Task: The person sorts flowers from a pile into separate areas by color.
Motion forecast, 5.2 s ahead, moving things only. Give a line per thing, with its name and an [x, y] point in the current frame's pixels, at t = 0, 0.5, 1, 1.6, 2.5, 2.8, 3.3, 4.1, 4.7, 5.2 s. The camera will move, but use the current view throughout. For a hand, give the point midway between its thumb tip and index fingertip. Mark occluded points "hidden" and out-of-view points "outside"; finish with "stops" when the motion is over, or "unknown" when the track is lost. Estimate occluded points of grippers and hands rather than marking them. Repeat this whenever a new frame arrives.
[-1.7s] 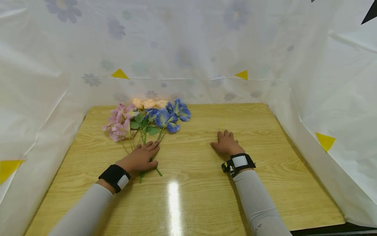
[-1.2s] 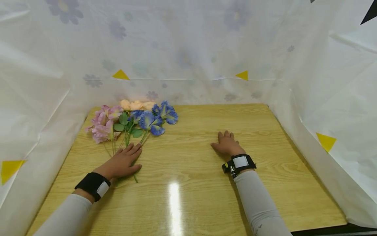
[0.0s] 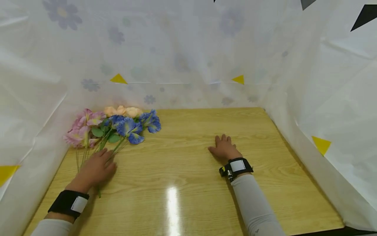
pink iris flower: [93, 121] [93, 121] [92, 121] [113, 103] [157, 107] [178, 108] [191, 115] [201, 115] [252, 111] [262, 118]
left hand: [114, 157] [79, 174] [78, 165] [112, 152] [155, 153] [171, 157] [186, 162] [180, 158] [133, 148] [110, 157]

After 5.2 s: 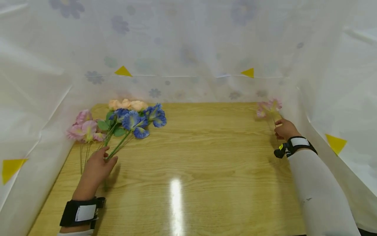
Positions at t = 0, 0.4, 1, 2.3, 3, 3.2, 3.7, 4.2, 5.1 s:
pink iris flower: [272, 114] [270, 121] [271, 123] [268, 118] stops
peach rose with leaves: [110, 127] [110, 126] [110, 126] [106, 125] [108, 113] [107, 106] [135, 98] [175, 108] [194, 116]
left hand: [115, 152] [112, 156] [109, 160] [103, 159] [103, 147] [101, 144] [138, 138] [179, 148] [185, 155]
right hand: [277, 127] [281, 135] [280, 133] [282, 123] [276, 121] [270, 116] [226, 119] [189, 124] [194, 126]

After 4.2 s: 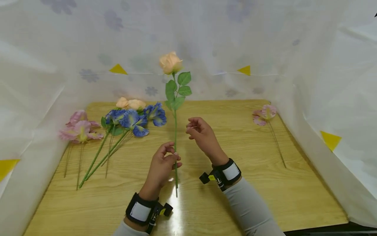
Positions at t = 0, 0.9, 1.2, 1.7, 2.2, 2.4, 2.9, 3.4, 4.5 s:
peach rose with leaves: [175, 108] [194, 116] [215, 115] [239, 118] [243, 126] stops
blue iris flower: [116, 119] [116, 119] [116, 119] [116, 119] [116, 119] [116, 119] [114, 119] [106, 109] [155, 102]
left hand: [178, 148] [184, 155] [162, 151] [119, 151] [113, 162] [110, 160] [101, 161] [99, 154] [156, 150]
right hand: [189, 124] [194, 126] [216, 122] [242, 124] [247, 133] [246, 134] [245, 133] [247, 133] [200, 134]

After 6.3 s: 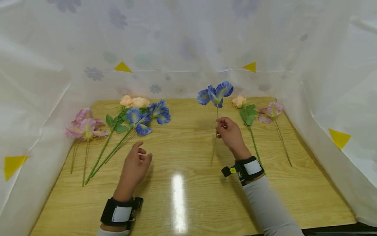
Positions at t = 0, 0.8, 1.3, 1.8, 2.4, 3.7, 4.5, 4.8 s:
peach rose with leaves: [139, 105] [139, 105] [138, 106] [136, 107] [123, 109] [172, 99] [209, 111] [230, 114]
blue iris flower: [217, 104] [227, 113] stops
left hand: [149, 147] [116, 157] [113, 159] [111, 161] [110, 155] [176, 151] [184, 162] [166, 159]
right hand: [218, 123] [235, 125] [234, 127] [234, 127] [235, 127] [189, 127] [207, 129] [231, 126]

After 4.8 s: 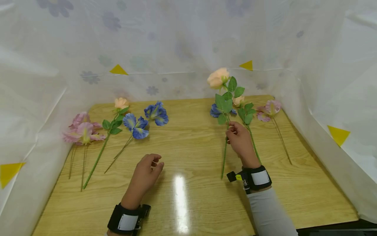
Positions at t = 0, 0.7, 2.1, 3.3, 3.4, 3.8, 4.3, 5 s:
peach rose with leaves: [227, 113] [254, 117] [252, 122] stops
blue iris flower: [135, 130] [135, 130] [126, 124] [149, 112] [153, 113] [164, 113] [175, 119] [207, 108]
left hand: [164, 161] [124, 158] [114, 162] [152, 153] [156, 154] [170, 155] [181, 161] [167, 156]
right hand: [229, 126] [260, 127] [258, 132] [196, 133] [192, 134] [179, 132] [178, 134] [209, 121]

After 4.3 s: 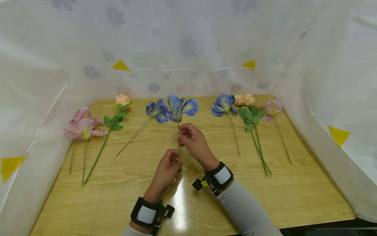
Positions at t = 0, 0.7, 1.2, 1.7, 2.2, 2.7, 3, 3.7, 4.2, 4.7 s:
blue iris flower: [179, 117] [210, 106] [232, 106] [226, 113] [225, 117] stops
blue iris flower: [156, 113] [156, 113] [156, 113] [156, 113] [158, 113] [150, 107] [152, 102] [189, 93] [200, 96] [218, 93]
left hand: [183, 159] [169, 154] [131, 148] [131, 149] [129, 148] [135, 145] [143, 144] [182, 145] [189, 149] [169, 148]
right hand: [180, 131] [211, 119] [239, 116] [234, 123] [235, 124] [224, 128] [209, 129] [187, 120] [194, 120] [212, 116]

